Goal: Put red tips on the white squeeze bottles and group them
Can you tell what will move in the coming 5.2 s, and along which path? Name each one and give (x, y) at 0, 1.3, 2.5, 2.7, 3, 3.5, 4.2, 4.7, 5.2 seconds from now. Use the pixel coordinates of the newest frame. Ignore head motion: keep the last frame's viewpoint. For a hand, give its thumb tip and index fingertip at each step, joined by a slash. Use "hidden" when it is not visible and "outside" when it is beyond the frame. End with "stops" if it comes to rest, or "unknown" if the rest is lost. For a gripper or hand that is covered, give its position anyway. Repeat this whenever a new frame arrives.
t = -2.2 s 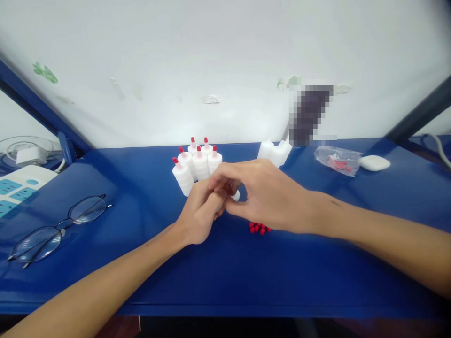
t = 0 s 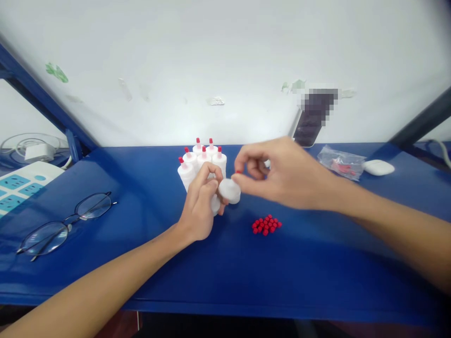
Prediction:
white squeeze bottle (stacked nozzle tops): (215, 202) hidden (241, 200) (232, 210) (229, 212) (229, 213) (226, 215) (225, 218) (227, 225)
white nozzle top with red tip: (230, 190) (216, 182) stops
white nozzle top with red tip: hidden hidden hidden hidden hidden hidden hidden (232, 209) (217, 165)
small red tip: hidden hidden hidden (250, 190) (242, 198) (243, 196) (240, 195) (238, 194) (221, 156)
left hand: (218, 183)/(222, 184) (238, 204)/(245, 186) (239, 195)/(242, 210) (238, 194)/(239, 209) (239, 194)/(239, 211) (241, 194)/(236, 217) (239, 200)/(234, 219) (233, 190)/(242, 210) (235, 221)/(228, 232)
right hand: (238, 179)/(244, 181) (272, 213)/(268, 213) (265, 198)/(265, 200) (259, 197)/(256, 198) (250, 206)/(246, 206) (247, 205)/(248, 206) (240, 209)/(238, 210) (242, 195)/(247, 202) (225, 162)/(225, 166)

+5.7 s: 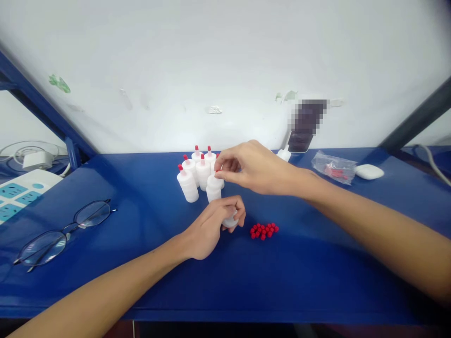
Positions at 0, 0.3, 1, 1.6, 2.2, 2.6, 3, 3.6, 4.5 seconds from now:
white squeeze bottle (stacked nozzle tops): (230, 220) (229, 219) (225, 212) (220, 222) (225, 219) (211, 170) (211, 185) (203, 183) (203, 183)
white squeeze bottle (stacked nozzle tops): (279, 165) (279, 165) (279, 165) (279, 165) (279, 165) hidden hidden hidden (239, 202)
left hand: (237, 207)/(234, 222) (235, 208)/(234, 221) (233, 191)/(229, 216) (229, 213)/(223, 229) (229, 204)/(237, 217) (244, 208)/(248, 221) (240, 209)/(248, 207) (237, 203)/(240, 209) (243, 207)/(246, 197)
right hand: (219, 175)/(218, 180) (215, 173)/(213, 180) (236, 203)/(234, 201) (229, 216)/(240, 222) (232, 204)/(238, 212) (210, 157)/(223, 165) (207, 165)/(219, 169) unknown

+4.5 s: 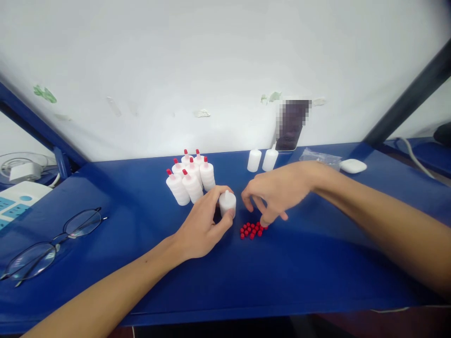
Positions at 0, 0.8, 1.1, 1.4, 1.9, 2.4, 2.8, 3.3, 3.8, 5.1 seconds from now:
white squeeze bottle (stacked nozzle tops): (228, 204) (222, 204) (222, 206) (215, 211) (210, 213) (208, 215) stops
white nozzle top with red tip: hidden hidden hidden hidden hidden hidden (236, 188) (214, 197) stops
small red tip: hidden hidden (237, 194) (222, 202) (229, 193) (236, 186) (240, 182) (214, 190) (209, 193) hidden
left hand: (231, 208)/(235, 198) (226, 211)/(234, 207) (228, 203)/(230, 216) (226, 203)/(223, 221) (227, 205)/(218, 225) (226, 205)/(218, 226) (223, 200)/(224, 224) (230, 217)/(227, 239) (220, 203)/(222, 224) (216, 200)/(219, 205)
right hand: (264, 228)/(255, 216) (266, 222)/(262, 225) (246, 197)/(242, 202) (229, 207)/(223, 210) (230, 215)/(228, 218) (226, 217)/(221, 220) (245, 191)/(242, 190) (219, 195)/(215, 193) (225, 209)/(218, 211) (221, 211)/(208, 219)

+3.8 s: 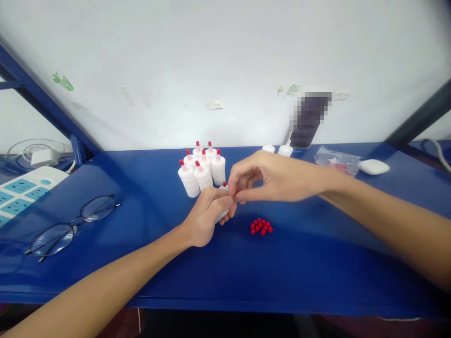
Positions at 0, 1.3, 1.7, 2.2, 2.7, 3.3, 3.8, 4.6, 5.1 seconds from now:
white squeeze bottle (stacked nozzle tops): (221, 213) (222, 210) (218, 211) (230, 219) (224, 208) (221, 207) (213, 208) (221, 210) (217, 210)
white nozzle top with red tip: hidden hidden (221, 200) (227, 180) (225, 185) hidden hidden hidden hidden
left hand: (233, 195)/(233, 217) (231, 192)/(233, 197) (223, 182)/(228, 181) (245, 213)/(240, 228) (227, 186)/(232, 214) (231, 190)/(234, 190) (216, 180)/(226, 182) (226, 187)/(230, 213) (225, 191)/(228, 208)
right hand: (240, 201)/(232, 202) (236, 203)/(223, 210) (235, 195)/(226, 200) (235, 177)/(229, 179) (240, 179)/(228, 177) (237, 196)/(219, 198) (229, 179)/(224, 176) (233, 180)/(225, 174) (228, 194)/(220, 193)

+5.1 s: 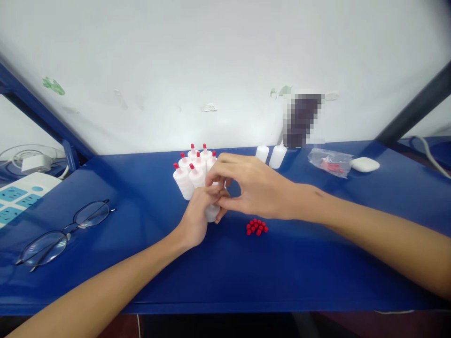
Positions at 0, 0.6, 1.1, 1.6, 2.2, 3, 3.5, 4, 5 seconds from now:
white squeeze bottle (stacked nozzle tops): (212, 212) (217, 218) (227, 219) (230, 200) (233, 197) (231, 193) (227, 193) (217, 161) (214, 180)
white nozzle top with red tip: hidden (228, 167) (217, 177) (217, 177) (217, 177) (217, 177) hidden hidden hidden
small red tip: hidden hidden hidden hidden hidden (228, 178) (219, 178) (219, 145) (210, 162)
left hand: (220, 193)/(223, 210) (224, 197)/(230, 211) (233, 220)/(241, 225) (239, 207)/(241, 189) (245, 204)/(241, 182) (239, 190)/(235, 192) (236, 188)/(240, 199) (244, 204)/(240, 188) (250, 229)/(262, 221)
right hand: (222, 196)/(214, 195) (230, 162)/(236, 166) (221, 169)/(224, 172) (257, 221)/(258, 220) (251, 197)/(258, 201) (239, 202)/(239, 189) (232, 198)/(228, 189) (220, 152)/(218, 154) (258, 145)/(256, 135)

